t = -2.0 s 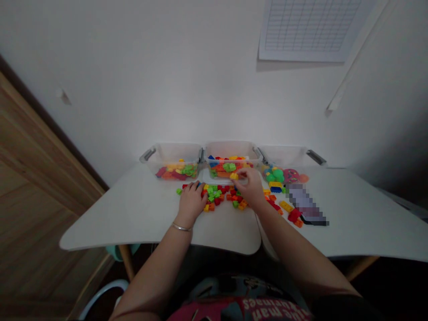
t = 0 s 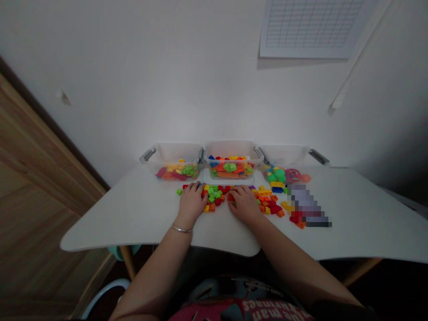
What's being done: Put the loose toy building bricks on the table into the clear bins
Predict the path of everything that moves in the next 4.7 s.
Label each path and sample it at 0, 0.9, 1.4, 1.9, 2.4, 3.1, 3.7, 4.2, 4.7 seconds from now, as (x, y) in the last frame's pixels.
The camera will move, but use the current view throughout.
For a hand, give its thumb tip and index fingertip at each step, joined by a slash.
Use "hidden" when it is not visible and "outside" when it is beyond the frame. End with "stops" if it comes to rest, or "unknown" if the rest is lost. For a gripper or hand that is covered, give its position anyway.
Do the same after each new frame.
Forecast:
orange toy brick: hidden (232, 196) (253, 163) (239, 141) hidden hidden hidden hidden hidden
right hand: (230, 201)/(227, 194) (231, 198)/(230, 194) (251, 167)/(256, 161) (236, 143)/(239, 142) (235, 152)/(236, 149) (223, 182)/(221, 176) (223, 203)/(222, 199) (225, 203)/(222, 199) (237, 155)/(237, 150)

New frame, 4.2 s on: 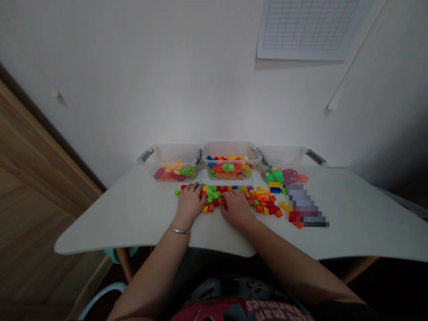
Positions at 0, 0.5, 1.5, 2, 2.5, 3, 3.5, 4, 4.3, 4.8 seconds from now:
red toy brick: hidden (216, 203) (216, 203) hidden hidden hidden (222, 188) (230, 143) (228, 150) hidden
right hand: (223, 203)/(220, 199) (235, 155)/(236, 150) (230, 144)/(231, 144) (216, 200)/(210, 192) (216, 206)/(215, 204) (216, 207)/(215, 205) (222, 191)/(220, 187) (229, 144)/(230, 141) (226, 153)/(227, 150) (229, 148)/(228, 146)

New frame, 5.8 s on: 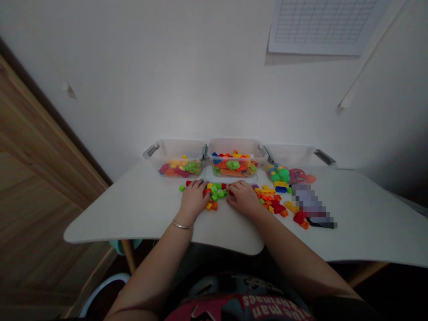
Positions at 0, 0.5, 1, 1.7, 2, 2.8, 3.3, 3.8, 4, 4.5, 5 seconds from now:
small green toy brick: hidden hidden (229, 191) (239, 142) (233, 154) hidden hidden hidden hidden hidden hidden
lime green toy brick: hidden hidden hidden (221, 196) (221, 196) (221, 196) (221, 196) (222, 197) (222, 197) (242, 147) (240, 148)
right hand: (228, 199)/(227, 192) (225, 199)/(223, 192) (228, 194)/(226, 190) (236, 141)/(239, 139) (233, 150)/(233, 148) (230, 172)/(227, 165) (221, 199)/(219, 191) (222, 200)/(220, 195) (223, 200)/(219, 193) (241, 152)/(241, 142) (237, 149)/(241, 144)

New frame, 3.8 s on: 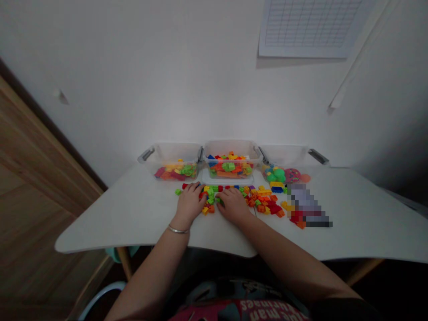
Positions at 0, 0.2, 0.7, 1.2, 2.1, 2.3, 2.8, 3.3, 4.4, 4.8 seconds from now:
lime green toy brick: (218, 200) (219, 200) (236, 150) (235, 150) hidden hidden hidden hidden hidden hidden
dark red toy brick: (220, 188) (220, 188) (220, 188) (220, 188) (220, 188) hidden hidden hidden (229, 152) (235, 144)
right hand: (218, 203)/(216, 198) (219, 203)/(215, 196) (235, 154)/(235, 144) (232, 152)/(236, 146) (222, 162)/(220, 154) (217, 192)/(212, 182) (221, 197)/(219, 188) (221, 196)/(220, 192) (227, 156)/(226, 147) (232, 146)/(232, 142)

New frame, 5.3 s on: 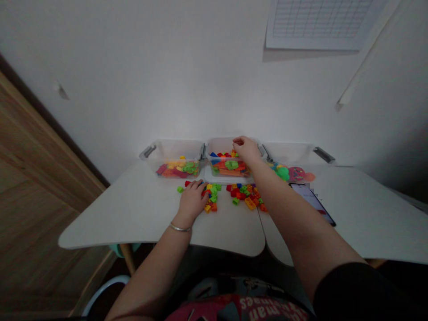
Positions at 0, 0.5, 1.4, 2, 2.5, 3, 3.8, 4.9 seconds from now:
lime green toy brick: (219, 187) hidden hidden (222, 182) (238, 133) (233, 146) hidden hidden
left hand: (207, 192)/(207, 183) (207, 192)/(208, 183) (206, 192)/(207, 183) (207, 192)/(207, 183) (206, 192)/(207, 183) (206, 192)/(207, 183) (207, 192)/(208, 183) (213, 187)/(217, 183)
right hand: (235, 145)/(233, 143) (220, 180)/(215, 176) (221, 194)/(220, 190) (221, 185)/(218, 180) (238, 136)/(239, 132) (233, 147)/(233, 143) (232, 189)/(230, 183) (232, 193)/(230, 188)

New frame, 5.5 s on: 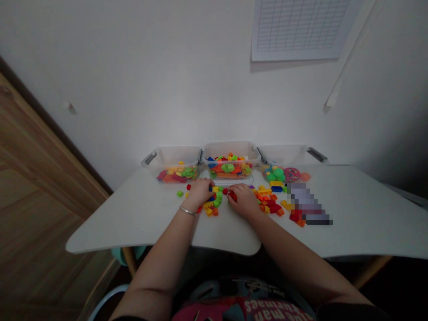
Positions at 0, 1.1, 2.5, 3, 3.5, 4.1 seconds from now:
large lime green toy brick: hidden hidden (220, 193) (222, 190) (216, 152) (228, 157)
left hand: (212, 192)/(213, 187) (215, 156)/(213, 147) (223, 198)/(219, 192) (220, 195)/(221, 188) (215, 158)/(211, 150) (222, 155)/(218, 152)

